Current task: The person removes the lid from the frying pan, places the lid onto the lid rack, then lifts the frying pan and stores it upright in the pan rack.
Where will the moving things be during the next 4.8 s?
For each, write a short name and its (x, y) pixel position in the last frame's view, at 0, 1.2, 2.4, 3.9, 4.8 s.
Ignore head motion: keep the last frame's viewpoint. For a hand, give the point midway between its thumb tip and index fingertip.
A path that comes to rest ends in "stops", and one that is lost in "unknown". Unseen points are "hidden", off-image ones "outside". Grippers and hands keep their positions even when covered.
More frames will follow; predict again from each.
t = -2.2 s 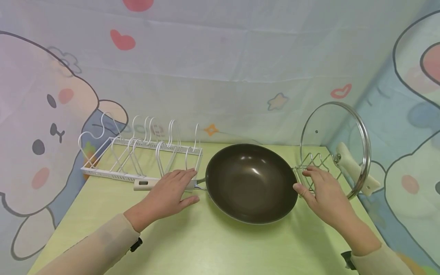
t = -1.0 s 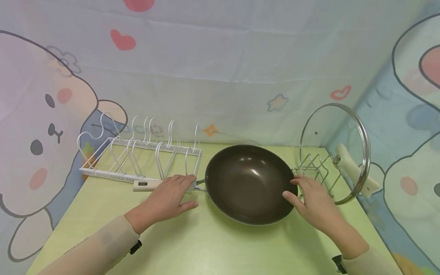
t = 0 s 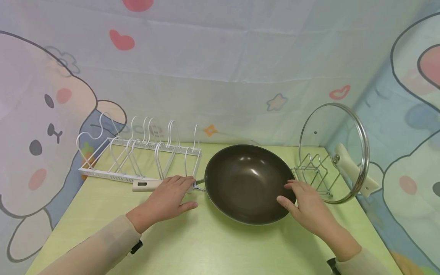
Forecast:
right hand: (277, 189) (272, 190) (269, 193) (264, 194) (258, 195)

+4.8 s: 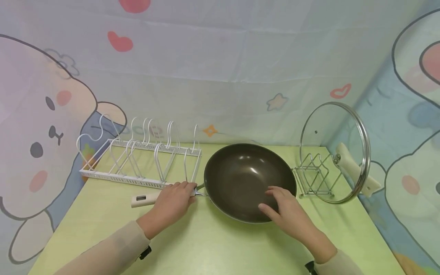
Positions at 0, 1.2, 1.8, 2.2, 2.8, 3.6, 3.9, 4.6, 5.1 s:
white frying pan with dark interior: (247, 183) (247, 182) (246, 173) (246, 171) (245, 164) (241, 160) (238, 160) stops
left hand: (195, 189) (194, 193) (201, 194) (204, 196) (209, 194) (223, 196) (231, 201) (243, 195) (244, 192)
right hand: (259, 195) (255, 217) (262, 203) (264, 199) (267, 186) (271, 170) (271, 166) (269, 165) (267, 188)

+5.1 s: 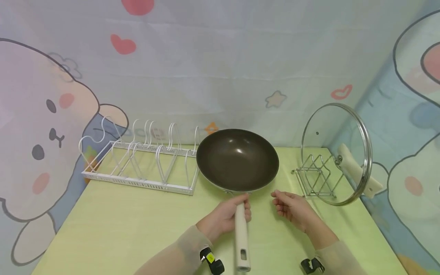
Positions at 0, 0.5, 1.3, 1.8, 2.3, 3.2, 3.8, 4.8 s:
right hand: (268, 190) (257, 208) (242, 229) (231, 226) (230, 225) (231, 224) (230, 225) (232, 230)

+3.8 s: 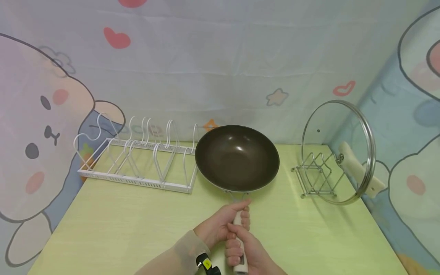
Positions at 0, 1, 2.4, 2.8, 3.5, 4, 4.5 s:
white frying pan with dark interior: (237, 160) (237, 160) (239, 161) (239, 158) (236, 148) (237, 144) (232, 142)
right hand: (229, 225) (231, 230) (238, 235) (243, 234) (249, 231) (252, 236) (250, 236)

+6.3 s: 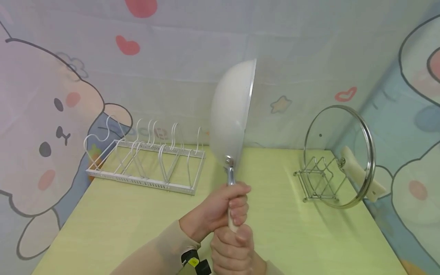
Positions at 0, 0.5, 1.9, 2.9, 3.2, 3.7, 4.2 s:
white frying pan with dark interior: (232, 119) (224, 114) (180, 102) (186, 132) (187, 136) (188, 140) (190, 142)
left hand: (239, 189) (229, 187) (188, 182) (181, 189) (183, 191) (184, 193) (193, 196)
right hand: (241, 234) (225, 234) (178, 232) (169, 227) (172, 228) (174, 230) (184, 233)

